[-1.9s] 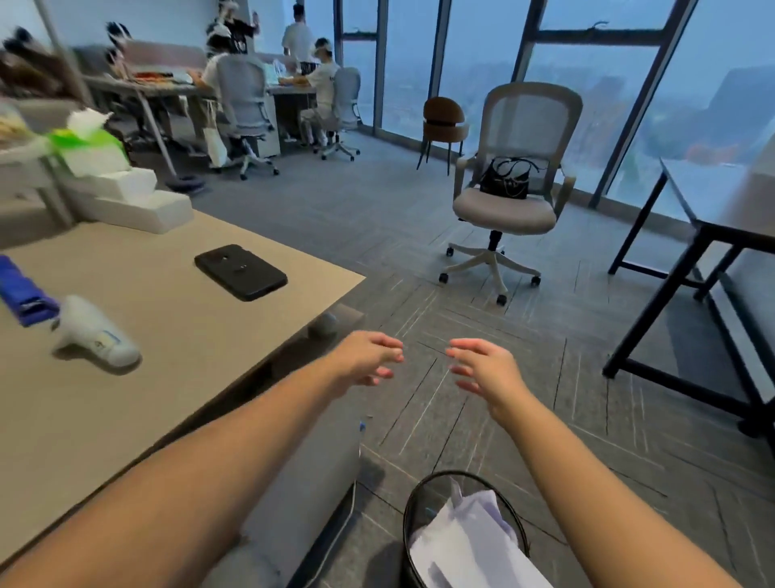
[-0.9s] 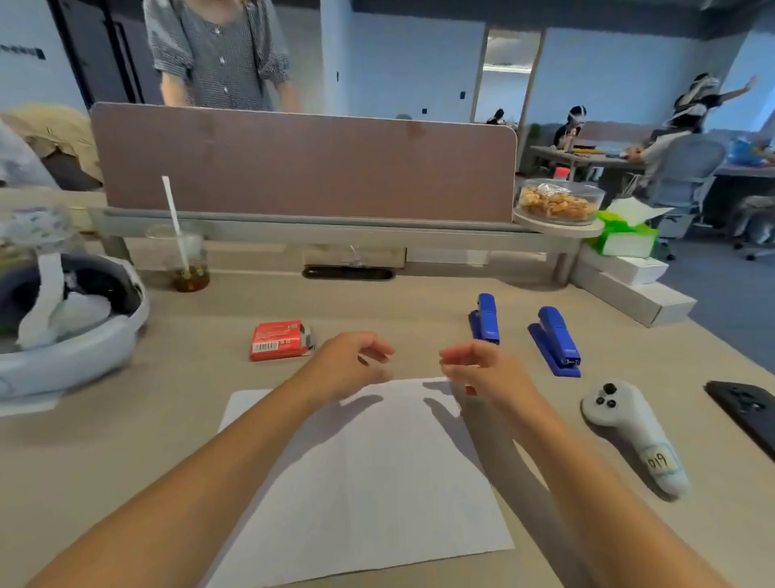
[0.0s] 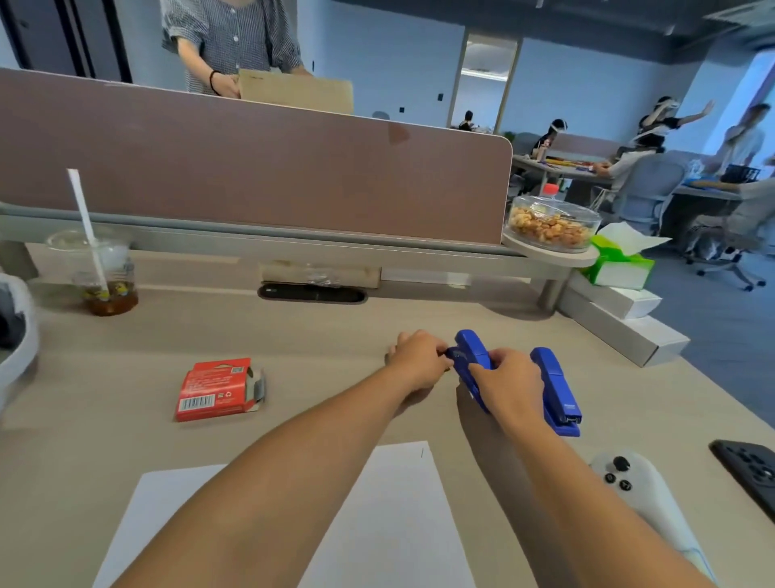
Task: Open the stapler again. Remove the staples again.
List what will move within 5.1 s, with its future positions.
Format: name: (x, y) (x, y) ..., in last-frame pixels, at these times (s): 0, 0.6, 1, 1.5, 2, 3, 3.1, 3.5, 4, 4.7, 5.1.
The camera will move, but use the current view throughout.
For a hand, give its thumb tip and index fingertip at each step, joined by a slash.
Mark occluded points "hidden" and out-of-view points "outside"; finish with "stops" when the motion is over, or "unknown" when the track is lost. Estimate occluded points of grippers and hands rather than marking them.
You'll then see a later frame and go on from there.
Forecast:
blue stapler: (471, 361) (408, 359) (286, 454) (250, 506) (258, 527) (275, 543) (234, 522) stops
strip of silver staples: hidden hidden hidden hidden hidden hidden hidden hidden (262, 392) (280, 406) (268, 412)
left hand: (450, 354)/(450, 357) (379, 358)/(387, 344) (268, 450)/(265, 420) (242, 519)/(232, 486) (241, 515)/(232, 483) (247, 497)/(239, 460) (234, 447)/(231, 420) (242, 412)/(235, 358) (240, 407)/(235, 356) (264, 406)/(275, 417) (254, 403)/(263, 421)
right hand: (480, 367)/(476, 372) (415, 348)/(409, 333) (314, 432)/(308, 419) (299, 452)/(290, 434) (340, 453)/(334, 423) (335, 463)/(337, 433) (304, 435)/(307, 414) (266, 378)/(261, 367) (252, 404)/(254, 381) (265, 425)/(265, 387) (283, 416)/(263, 400)

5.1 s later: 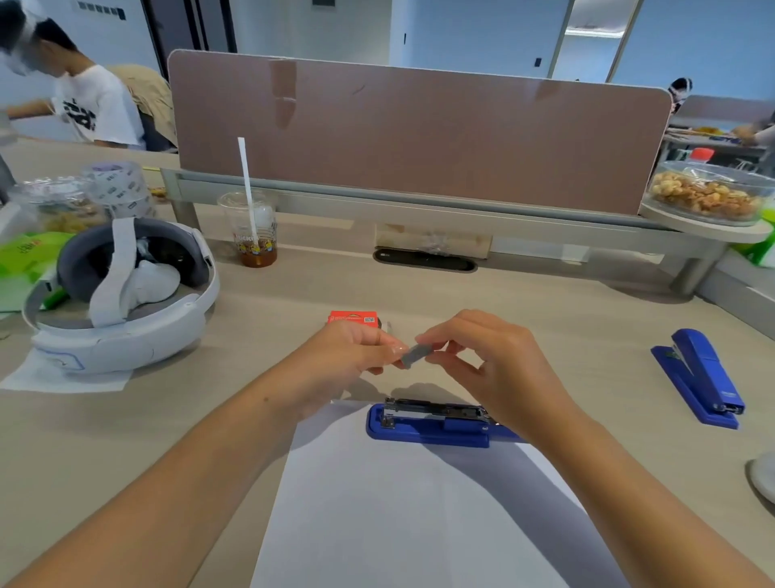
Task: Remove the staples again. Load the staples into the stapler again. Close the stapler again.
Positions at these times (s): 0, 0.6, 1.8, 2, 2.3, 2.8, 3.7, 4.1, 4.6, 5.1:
blue stapler: (434, 424) (434, 424) (424, 433) (425, 434) (423, 435) (470, 438) (465, 444) (412, 421) (377, 419) (388, 418)
strip of silver staples: (417, 354) (420, 361) (416, 400) (417, 401) (405, 406) (398, 399) (398, 399) (398, 399) hidden hidden
left hand: (406, 345)/(416, 360) (412, 357)/(414, 349) (401, 413)/(397, 398) (400, 412)/(396, 397) (399, 412)/(396, 399) (417, 437)/(417, 402) (380, 441)/(393, 388) (370, 435)/(381, 383) (373, 431)/(378, 378) (372, 428)/(378, 380)
right hand: (434, 358)/(417, 342) (423, 370)/(422, 358) (420, 403)/(423, 401) (419, 403)/(423, 400) (409, 410)/(412, 399) (508, 446)/(502, 409) (497, 379)/(506, 345) (408, 389)/(401, 356) (388, 394)/(384, 384) (388, 397)/(384, 387)

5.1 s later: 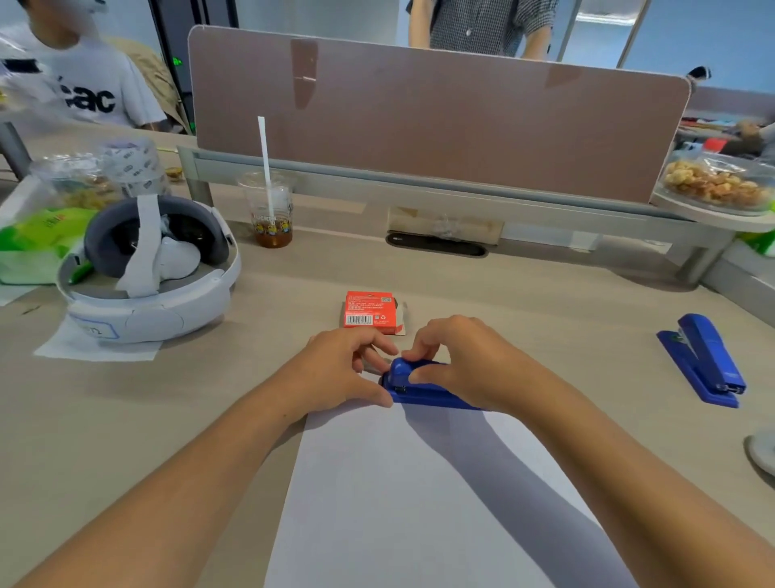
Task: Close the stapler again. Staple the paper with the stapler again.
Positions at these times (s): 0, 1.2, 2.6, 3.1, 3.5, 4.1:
blue stapler: (419, 383) (537, 370) (704, 418) (641, 423) (621, 417) (618, 418)
white sheet of paper: (430, 497) (430, 497) (476, 476) (472, 480) stops
left hand: (393, 399)/(398, 355) (476, 341)/(482, 330) (550, 389)/(545, 390) (547, 373)/(546, 378) (549, 370)/(545, 375) (565, 416)/(557, 386)
right hand: (410, 370)/(406, 361) (531, 363)/(532, 337) (649, 411)/(652, 370) (598, 428)/(593, 385) (580, 423)/(577, 379) (576, 423)/(570, 383)

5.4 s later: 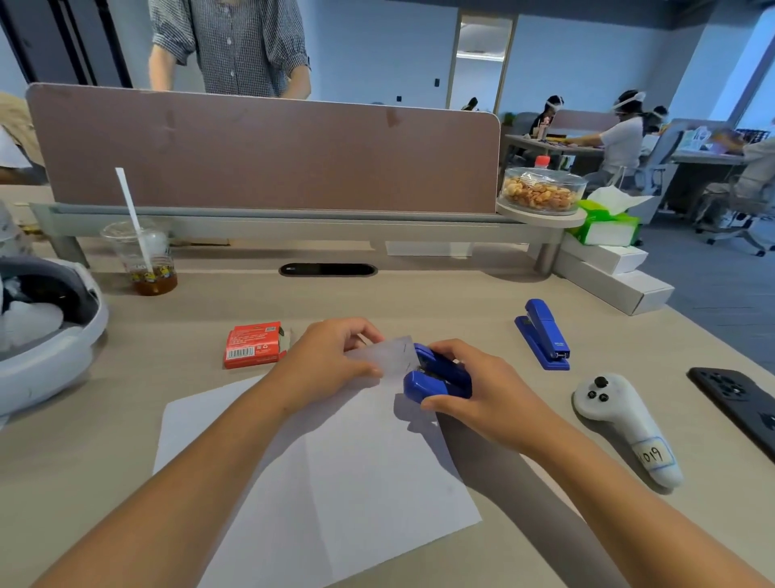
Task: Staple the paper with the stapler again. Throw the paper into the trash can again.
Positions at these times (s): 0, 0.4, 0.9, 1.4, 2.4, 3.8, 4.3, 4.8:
blue stapler: (436, 377) (433, 368) (445, 333) (461, 326) (471, 324) stops
white sheet of paper: (329, 467) (317, 467) (311, 461) (315, 466) (303, 476) (318, 430) (341, 420) (372, 423)
left hand: (382, 367)/(385, 346) (354, 360)/(354, 347) (344, 371)/(347, 361) (348, 370)/(353, 361) (303, 368)/(321, 359) (261, 316)/(261, 301) (278, 324)/(253, 278) (352, 363)/(353, 368)
right hand: (420, 398)/(421, 351) (420, 367)/(420, 333) (429, 312)/(451, 336) (465, 305)/(477, 330) (384, 370)/(378, 369) (377, 386)/(390, 342) (393, 374)/(384, 345) (410, 345)/(401, 333)

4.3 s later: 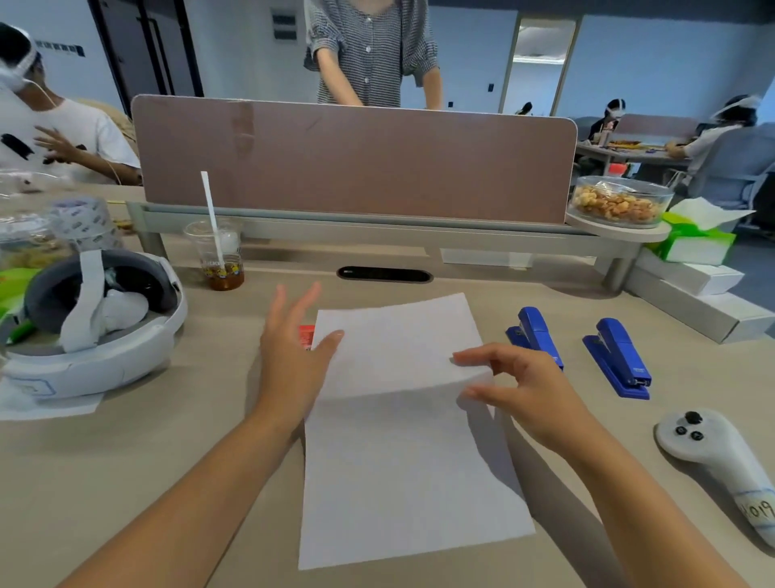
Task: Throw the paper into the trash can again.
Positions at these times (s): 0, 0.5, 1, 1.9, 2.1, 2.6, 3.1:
white sheet of paper: (406, 430) (439, 438) (476, 429) outside outside hidden outside
left hand: (345, 328)/(324, 281) (422, 373)/(418, 378) (470, 351)/(473, 353) (675, 325)/(690, 337) outside outside outside
right hand: (461, 388)/(453, 357) (482, 360)/(474, 346) (511, 342)/(507, 332) outside outside unknown

